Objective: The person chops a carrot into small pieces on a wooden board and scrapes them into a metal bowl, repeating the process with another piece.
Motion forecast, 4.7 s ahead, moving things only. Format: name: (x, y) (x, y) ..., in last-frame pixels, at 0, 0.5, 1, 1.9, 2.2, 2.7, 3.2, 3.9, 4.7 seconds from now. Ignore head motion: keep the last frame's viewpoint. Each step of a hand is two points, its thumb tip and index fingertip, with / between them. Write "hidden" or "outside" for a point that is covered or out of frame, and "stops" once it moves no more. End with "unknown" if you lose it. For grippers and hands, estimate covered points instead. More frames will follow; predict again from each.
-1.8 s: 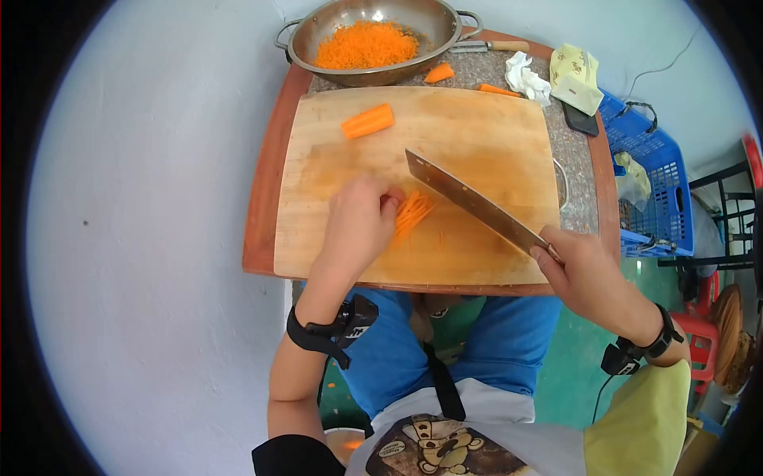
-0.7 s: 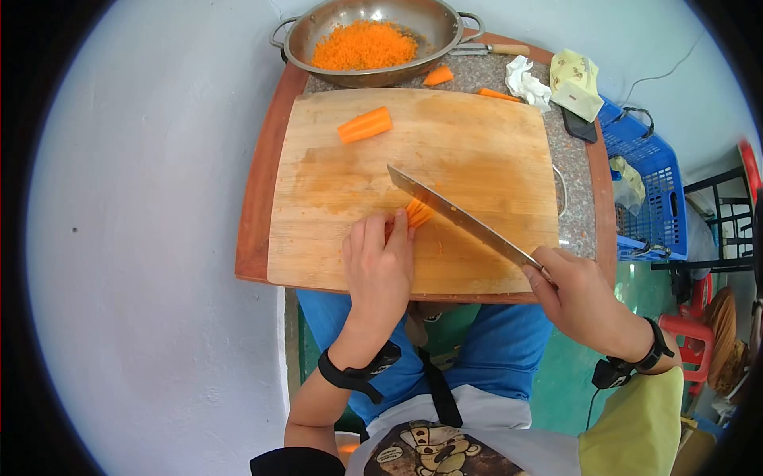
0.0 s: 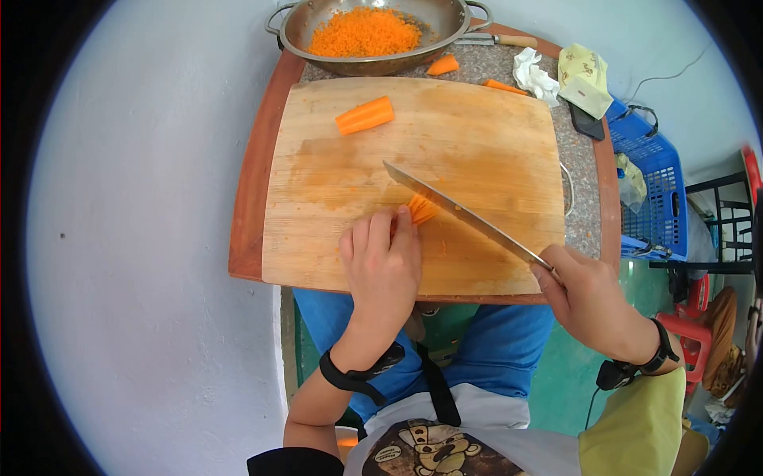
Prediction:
steel cleaver: (464, 214) (459, 222) (453, 219) (451, 211) (443, 210) (447, 200) (456, 192) (456, 193) (441, 205)
right hand: (540, 271)/(550, 267) (533, 277)/(550, 272) (525, 271)/(542, 268) (526, 266)/(541, 261) (516, 266)/(535, 261) (522, 263)/(540, 260) (528, 268)/(546, 267) (519, 273)/(537, 272) (503, 278)/(521, 277)

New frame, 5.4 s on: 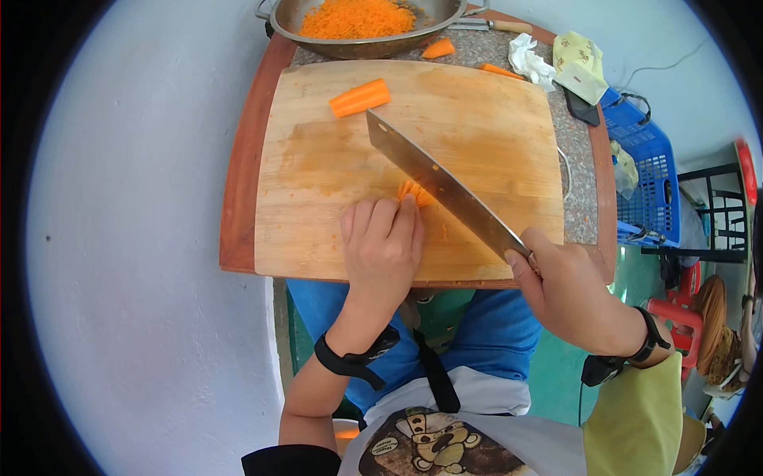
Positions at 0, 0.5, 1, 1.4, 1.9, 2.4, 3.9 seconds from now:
steel cleaver: (444, 187) (434, 188) (438, 188) (433, 188) (435, 169) (433, 185) (440, 200)
right hand: (512, 260)/(527, 254) (503, 260)/(522, 257) (508, 263)/(526, 259) (504, 255)/(523, 253) (511, 233)/(528, 233) (512, 238)/(529, 238) (512, 255)/(517, 245)

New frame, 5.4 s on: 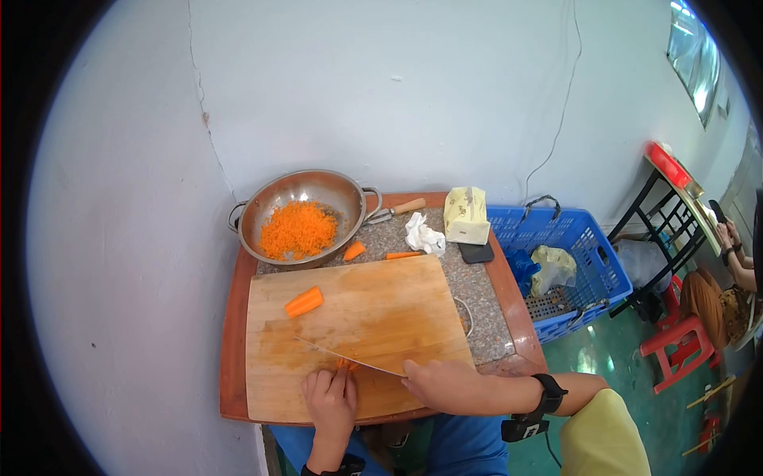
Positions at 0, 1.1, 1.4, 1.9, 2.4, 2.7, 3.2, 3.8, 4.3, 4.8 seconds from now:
steel cleaver: (351, 359) (354, 356) (355, 359) (352, 364) (349, 365) (351, 349) (354, 362) (343, 343) (349, 359) (341, 363)
right hand: (402, 382)/(417, 377) (412, 378)/(420, 372) (414, 379)/(420, 372) (422, 382)/(423, 375) (417, 383)/(416, 375) (409, 372)/(415, 368) (414, 377)/(419, 373) (402, 367)/(409, 360) (411, 376)/(417, 369) (409, 378)/(410, 372)

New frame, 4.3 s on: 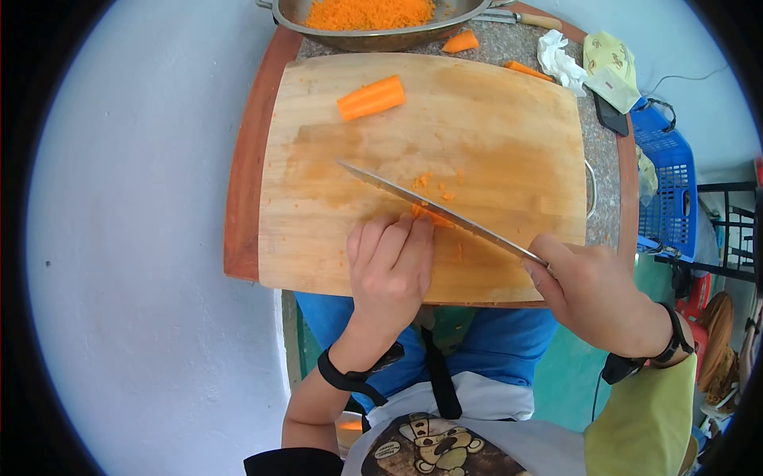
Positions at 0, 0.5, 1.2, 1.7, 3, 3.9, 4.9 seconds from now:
steel cleaver: (439, 211) (421, 213) (455, 190) (447, 209) (429, 190) (427, 199) (422, 205)
right hand: (534, 271)/(548, 265) (525, 270)/(535, 264) (536, 278)/(552, 272) (523, 291)/(545, 289) (507, 267)/(527, 268) (506, 278)/(526, 277) (505, 267)/(523, 264)

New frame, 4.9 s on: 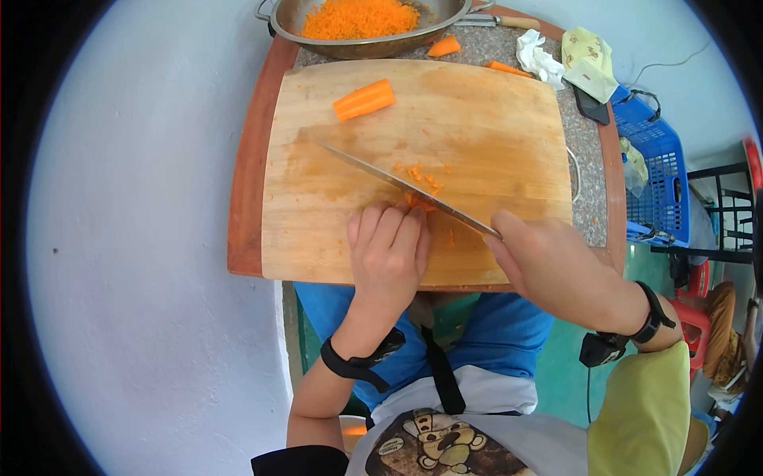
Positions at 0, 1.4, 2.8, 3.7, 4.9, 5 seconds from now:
steel cleaver: (412, 190) (424, 173) (414, 197) (483, 173) (435, 201) (433, 201)
left hand: (416, 221)/(420, 212) (415, 222)/(417, 215) (415, 222)/(418, 217) (412, 222)/(404, 208) stops
right hand: (493, 243)/(510, 240) (509, 231)/(520, 228) (500, 243)/(511, 240) (555, 243)/(571, 251) (516, 254)/(540, 256) (513, 253)/(537, 254)

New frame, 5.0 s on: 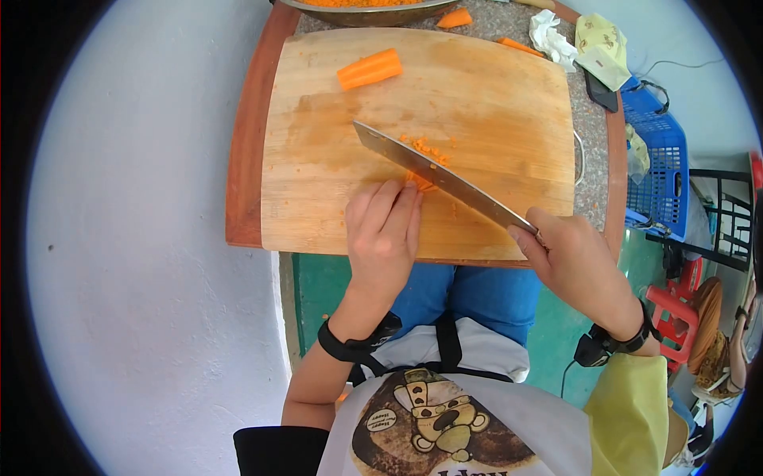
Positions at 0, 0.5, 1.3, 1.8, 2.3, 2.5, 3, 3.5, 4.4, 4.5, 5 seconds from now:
steel cleaver: (439, 176) (437, 160) (426, 194) (428, 192) (437, 162) (442, 171) (427, 184) (453, 163) (442, 169) (447, 171) (429, 177)
right hand: (516, 234)/(539, 237) (513, 223)/(534, 229) (514, 246)/(529, 245) (513, 248)/(534, 250) (510, 227)/(529, 231) (517, 236)/(539, 243) (506, 241)/(529, 246) (523, 232)/(541, 242) (508, 235)/(530, 244) (514, 238)/(537, 247) (499, 236)/(521, 243)

